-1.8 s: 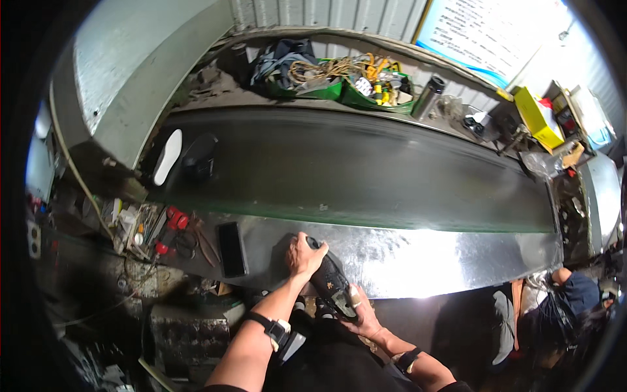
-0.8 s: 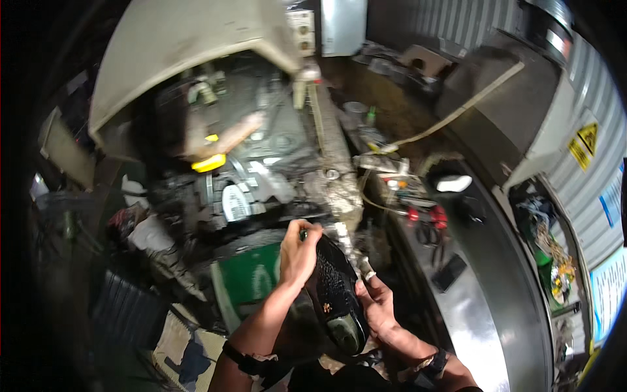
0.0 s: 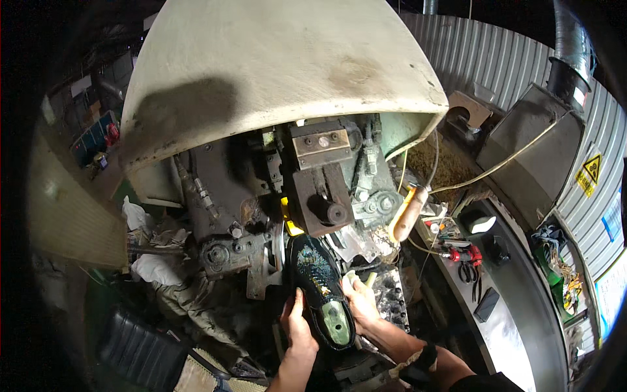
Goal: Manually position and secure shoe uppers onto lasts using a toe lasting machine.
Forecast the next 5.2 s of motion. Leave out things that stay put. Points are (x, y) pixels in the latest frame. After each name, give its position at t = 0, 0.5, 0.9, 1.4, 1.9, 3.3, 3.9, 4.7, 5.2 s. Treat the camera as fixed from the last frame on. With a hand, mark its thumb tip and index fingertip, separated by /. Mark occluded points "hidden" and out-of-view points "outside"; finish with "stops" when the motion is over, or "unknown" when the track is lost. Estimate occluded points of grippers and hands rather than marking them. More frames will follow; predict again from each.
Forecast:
left hand: (297, 292)/(305, 287) (302, 290)/(314, 286) (289, 297)/(298, 303) (299, 301)/(309, 303) (298, 303)/(303, 296) (277, 380)/(274, 377) (303, 327)/(286, 309) (350, 315)/(317, 290) (347, 314)/(316, 289)
right hand: (344, 276)/(340, 276) (345, 278)/(342, 279) (342, 279)/(341, 271) (343, 279)/(341, 273) (348, 283)/(339, 280) (406, 328)/(411, 328) (388, 294)/(386, 289) (377, 310)/(382, 307) (382, 311)/(379, 302)

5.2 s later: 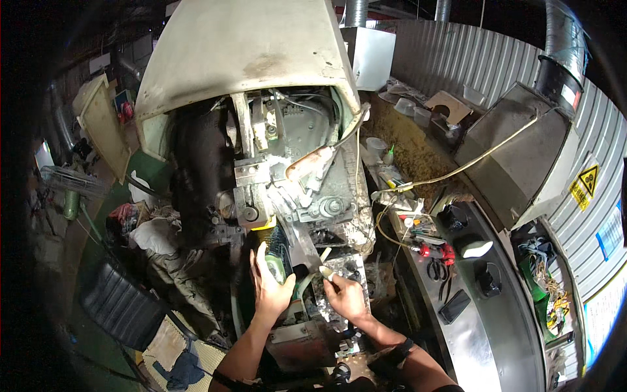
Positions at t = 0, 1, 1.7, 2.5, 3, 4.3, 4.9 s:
black shoe upper on green last: (273, 255) (271, 253) (272, 249) (274, 258) (289, 298) (472, 356) (502, 388)
left hand: (292, 277)/(263, 244) (288, 270)/(254, 243) (287, 270)/(270, 232) (249, 265)/(248, 254) (223, 253)/(259, 246) (472, 315)/(465, 315) (494, 332)/(488, 329)
right hand: (326, 282)/(326, 273) (327, 282)/(328, 277) (327, 282)/(328, 277) (264, 290)/(296, 245) (348, 309)/(308, 302) (491, 380)/(480, 375) outside

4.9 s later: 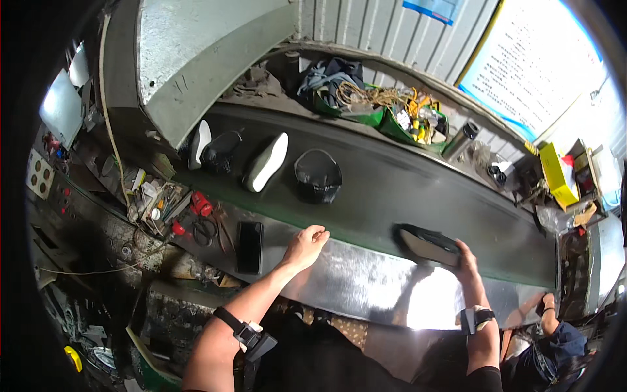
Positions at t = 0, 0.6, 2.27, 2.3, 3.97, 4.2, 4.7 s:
black shoe upper on green last: (429, 246) (490, 247) (490, 247) (490, 247) (490, 247) (490, 247) hidden
black patent shoe upper: (317, 176) (367, 267) (337, 273) (336, 272) (174, 378) (142, 383) (116, 363)
green shoe last with white insole: (266, 163) (266, 163) (346, 302) (345, 300) outside outside (132, 384)
left hand: (326, 232)/(322, 229) (357, 214)/(360, 199) (331, 232)/(327, 235) (330, 230)/(325, 232) (133, 363)/(127, 359) (98, 371)/(104, 368) (117, 382)/(120, 376)
right hand: (460, 241)/(453, 241) (393, 282)/(381, 275) (336, 332)/(336, 318) (334, 331)/(336, 317) (171, 381)/(168, 372) (140, 383)/(139, 377) (117, 357)/(119, 339)

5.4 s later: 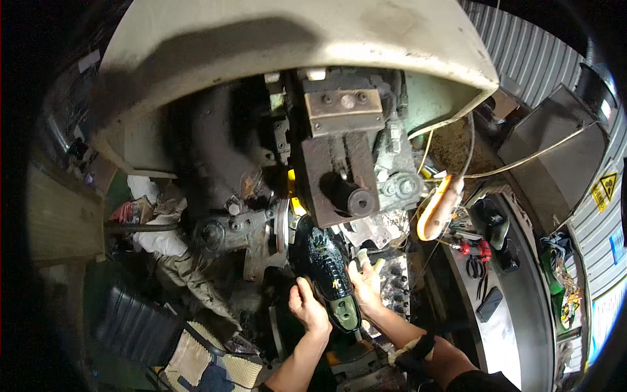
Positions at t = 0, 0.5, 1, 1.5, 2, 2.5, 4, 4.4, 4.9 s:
black patent shoe upper: (321, 262) (323, 259) (321, 262) (323, 258) (323, 258) (339, 255) (324, 264) (326, 264) (334, 269)
green shoe last with white insole: (343, 311) (344, 308) (342, 311) (346, 309) (346, 309) (355, 297) (332, 295) (331, 293) (335, 297)
left hand: (300, 279)/(311, 292) (299, 281)/(313, 283) (295, 282)/(307, 278) (242, 346)/(247, 352) (261, 354)/(261, 354) (357, 284)/(311, 258) (347, 297)/(310, 271) (347, 297)/(312, 270) (349, 292)/(325, 266)
right hand: (349, 265)/(361, 251) (351, 263)/(353, 252) (348, 271)/(345, 259) (420, 309)/(423, 312) (394, 317)/(396, 310) (394, 286)/(387, 269) (381, 297)/(377, 293) stops

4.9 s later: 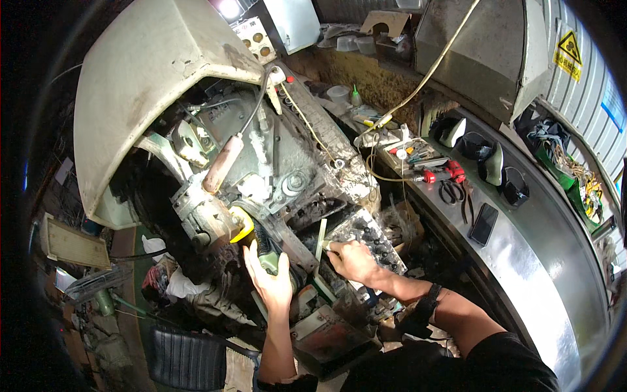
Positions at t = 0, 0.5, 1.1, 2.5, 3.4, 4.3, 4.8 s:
black patent shoe upper: (261, 242) (261, 243) (266, 245) (400, 326) (579, 307) (581, 338) (581, 338)
green shoe last with white insole: (272, 265) (275, 267) (277, 266) (407, 342) (588, 298) (596, 323) (596, 323)
black patent shoe upper: (514, 187) (514, 187) (514, 187) (514, 187) (514, 187) (530, 207) (531, 278)
green shoe last with white insole: (494, 165) (494, 165) (494, 165) (494, 165) (494, 165) (494, 165) (501, 186)
left hand: (284, 257)/(253, 242) (275, 261)/(252, 245) (255, 290)/(257, 283) (375, 296)/(400, 274) (463, 280)/(461, 277) (454, 251)/(454, 249) (507, 208)/(495, 187)
right hand: (331, 252)/(332, 250) (334, 249)/(331, 242) (284, 288)/(282, 240) (418, 301)/(423, 251) (582, 312)/(586, 317) (545, 211)/(549, 222) (529, 307)/(533, 307)

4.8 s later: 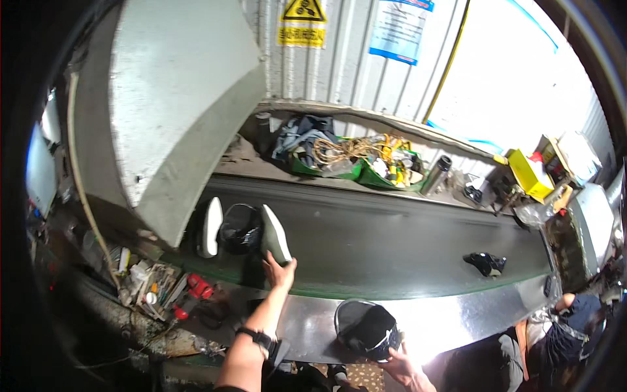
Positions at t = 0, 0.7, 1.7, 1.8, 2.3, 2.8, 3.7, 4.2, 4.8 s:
black patent shoe upper: (366, 329) (392, 317) (348, 334) (352, 333) (340, 341) outside hidden hidden hidden
green shoe last with white insole: (275, 236) (350, 326) (368, 357) (368, 356) (362, 356) outside hidden hidden outside
left hand: (293, 262)/(265, 250) (358, 359)/(366, 357) (326, 304)/(324, 307) (341, 305)/(325, 302) (320, 311)/(313, 311) (285, 339)/(266, 336) unknown
right hand: (388, 354)/(398, 333) (421, 333)/(404, 329) (364, 373)/(379, 343) (366, 371)/(380, 345) (359, 369)/(374, 343) (315, 359)/(303, 349) unknown

